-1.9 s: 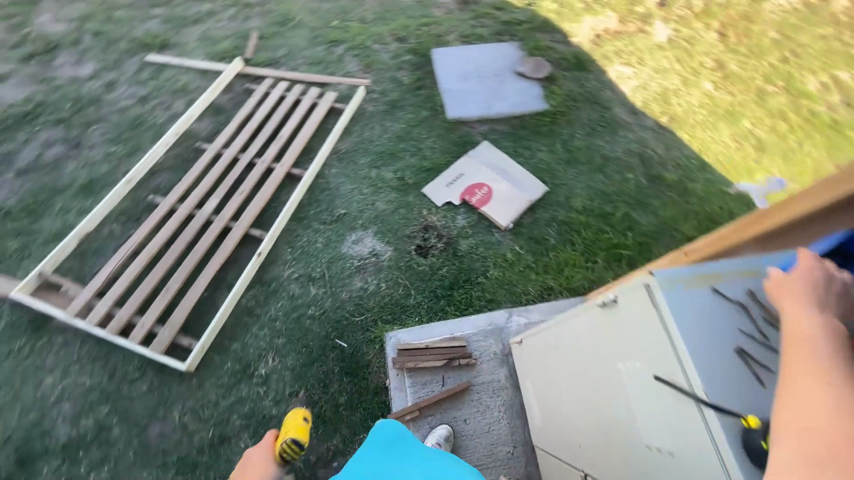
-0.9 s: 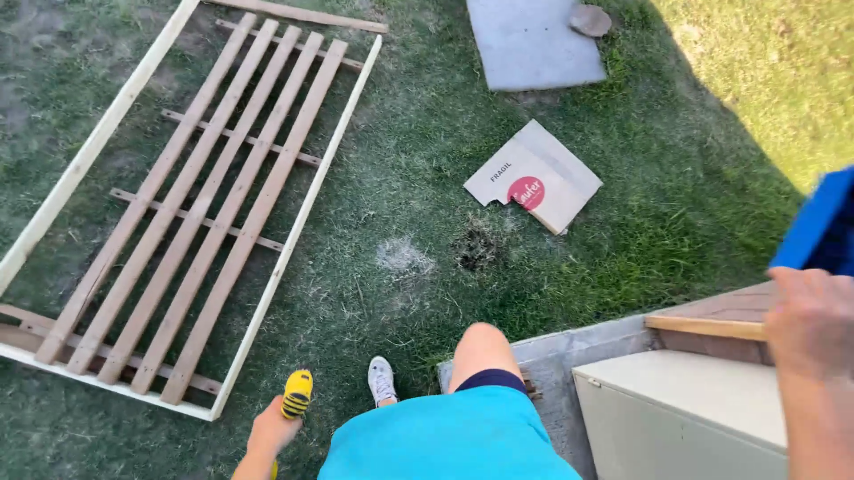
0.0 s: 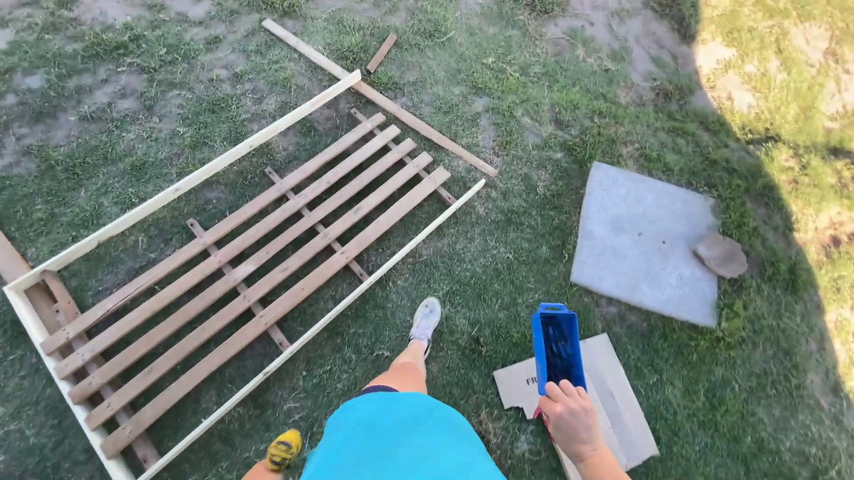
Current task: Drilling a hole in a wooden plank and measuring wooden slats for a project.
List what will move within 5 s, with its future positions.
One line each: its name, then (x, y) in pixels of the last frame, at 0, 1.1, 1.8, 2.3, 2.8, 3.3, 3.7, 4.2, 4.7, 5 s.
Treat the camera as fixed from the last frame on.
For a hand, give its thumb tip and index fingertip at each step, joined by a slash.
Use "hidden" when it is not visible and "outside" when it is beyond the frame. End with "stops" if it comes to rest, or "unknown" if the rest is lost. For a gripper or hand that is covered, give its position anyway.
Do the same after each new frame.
yellow cordless drill: (283, 449) (470, 182) (479, 28) outside (418, 8) (399, 63) stops
blue plastic screw box: (558, 349) (615, 55) outside outside (420, 8) (397, 56) (401, 65) stops
left hand: (290, 475)/(290, 465) (482, 191)/(475, 195) (494, 27)/(484, 36) outside (431, 0)/(420, 11) (407, 59)/(397, 65) (402, 62)/(391, 65) stops
right hand: (548, 402)/(550, 409) (633, 83)/(631, 84) outside outside outside (416, 50)/(417, 51) (409, 60)/(407, 60) (405, 62)/(404, 60) (396, 54)/(396, 55) (388, 43)/(388, 44)

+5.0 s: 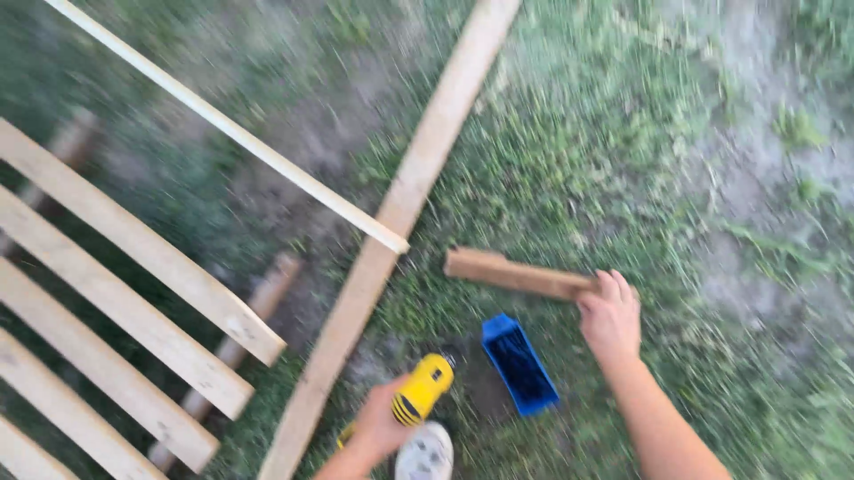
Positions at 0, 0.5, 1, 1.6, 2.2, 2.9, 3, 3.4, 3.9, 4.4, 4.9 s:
yellow cordless drill: (422, 389) (420, 378) (421, 381) (422, 386) (456, 376) (525, 352) (526, 352) (540, 356) (567, 352) (580, 353) (575, 349)
short brown wooden plank: (536, 279) (518, 291) (523, 293) (523, 289) (521, 289) (527, 295) (528, 295) (530, 295) (534, 297) (537, 299) (544, 301)
left hand: (428, 417)/(427, 383) (423, 407)/(420, 375) (429, 409)/(423, 377) (430, 411)/(424, 385) (435, 410)/(447, 357) (506, 372)/(521, 351) (507, 372)/(521, 350) (522, 376)/(526, 352) (552, 373)/(543, 359) (563, 364)/(544, 350) (561, 364)/(546, 341)
right hand: (583, 306)/(579, 308) (569, 340)/(565, 338) (558, 350)/(559, 342) (567, 327)/(570, 323) (565, 323)/(566, 320) (557, 323)/(557, 320) stops

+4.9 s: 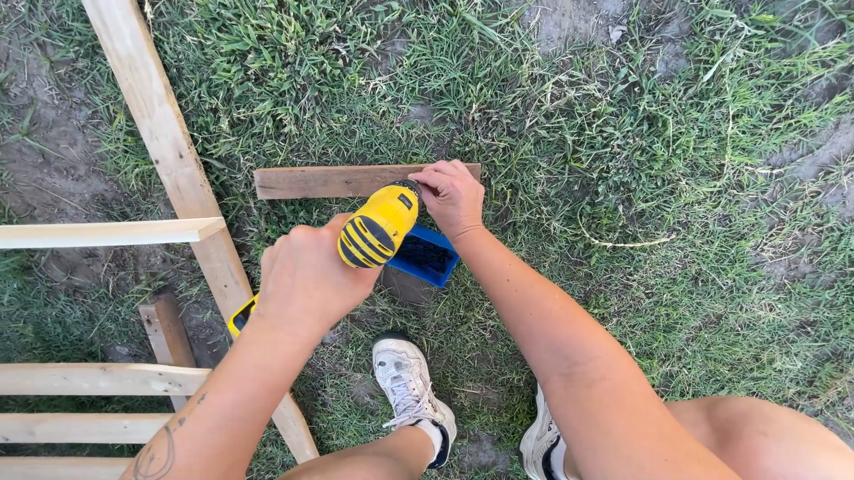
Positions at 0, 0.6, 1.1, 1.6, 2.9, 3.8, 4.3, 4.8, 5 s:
yellow cordless drill: (380, 225) (384, 218) (366, 235) (329, 243) (351, 250) (428, 232) (427, 213) (440, 214) (452, 222)
left hand: (366, 254)/(348, 237) (367, 252)/(352, 250) (345, 270)/(339, 262) (330, 267)/(301, 302) (346, 280)/(325, 297) (398, 264)/(390, 256) (408, 246)/(399, 245) (424, 244)/(409, 242) (429, 250)/(411, 240)
right hand: (420, 179)/(411, 180) (422, 177)/(415, 179) (426, 229)/(437, 225) (449, 246)/(453, 248) (462, 177)/(460, 174) (460, 173)/(453, 176) (458, 172)/(453, 178) (457, 175)/(454, 178) (459, 176)/(455, 168)

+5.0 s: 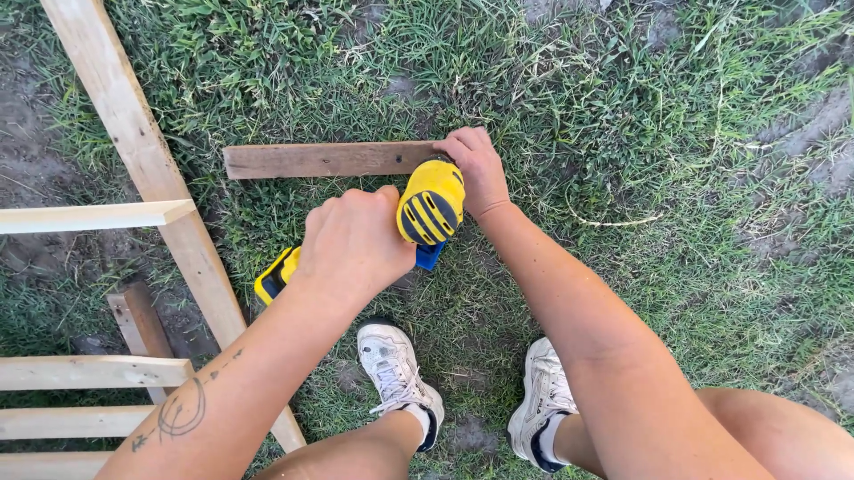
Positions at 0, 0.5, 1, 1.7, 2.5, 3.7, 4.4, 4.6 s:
yellow cordless drill: (430, 203) (274, 257) (279, 282) (378, 265) (391, 285) (312, 296) (329, 292) (331, 289)
short brown wooden plank: (346, 159) (344, 171) (336, 168) (344, 158) (326, 163) stops
left hand: (406, 232)/(387, 223) (307, 278)/(292, 281) (315, 298)/(301, 307) (369, 302)/(365, 256) (364, 313)/(359, 268) (308, 318)/(302, 283) (320, 325)/(309, 278) (323, 319)/(312, 276)
right hand: (440, 156)/(435, 147) (446, 191)/(446, 168) (448, 186)/(449, 164) (447, 180)/(449, 154) (425, 188)/(429, 166) (425, 195)/(425, 178) stops

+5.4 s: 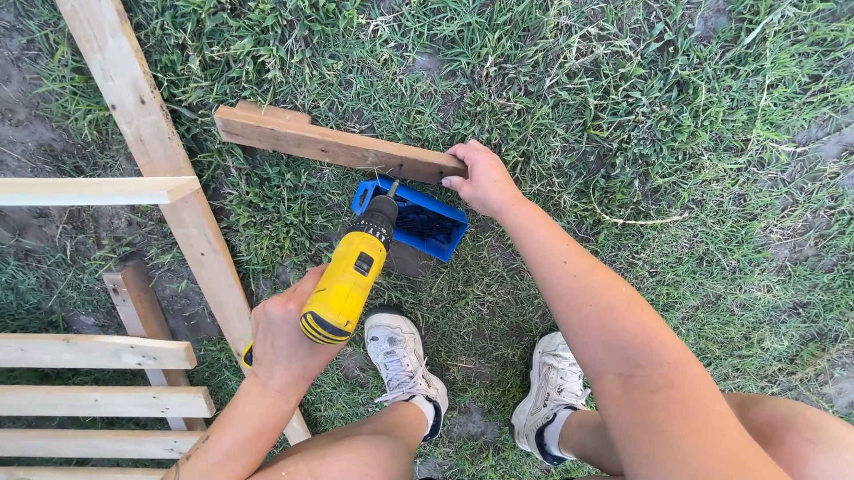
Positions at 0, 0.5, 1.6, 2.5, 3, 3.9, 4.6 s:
yellow cordless drill: (347, 281) (363, 286) (402, 288) (399, 284) (406, 286) (315, 299) (340, 321)
short brown wooden plank: (342, 147) (342, 146) (341, 147) (342, 146) (342, 146) (340, 156) (357, 131)
left hand: (338, 315)/(330, 269) (344, 318)/(340, 271) (378, 307)/(377, 267) (377, 306)/(376, 267) (379, 307)/(377, 267) (332, 323)/(319, 299) (324, 344)/(311, 309)
right hand: (444, 183)/(444, 162) (446, 183)/(445, 164) (443, 185)/(442, 160) (443, 184)/(444, 159) (444, 184)/(445, 159) (453, 186)/(449, 174) (458, 157)/(459, 139)

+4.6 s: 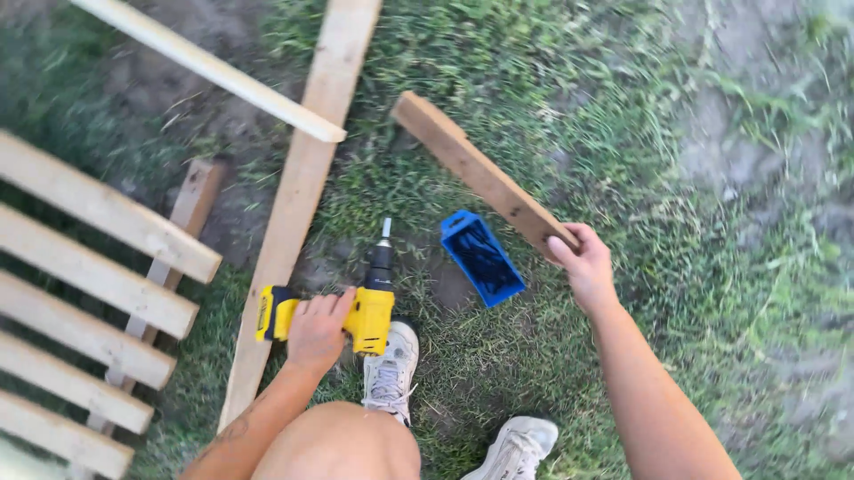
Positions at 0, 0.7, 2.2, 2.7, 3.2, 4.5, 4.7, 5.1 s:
yellow cordless drill: (363, 315) (340, 308) (340, 308) hidden hidden hidden hidden hidden
short brown wooden plank: (484, 176) (536, 271) hidden hidden outside hidden hidden hidden
left hand: (337, 328)/(351, 291) outside/(301, 441) outside unknown
right hand: (553, 237)/(557, 225) (634, 346)/(630, 323) unknown

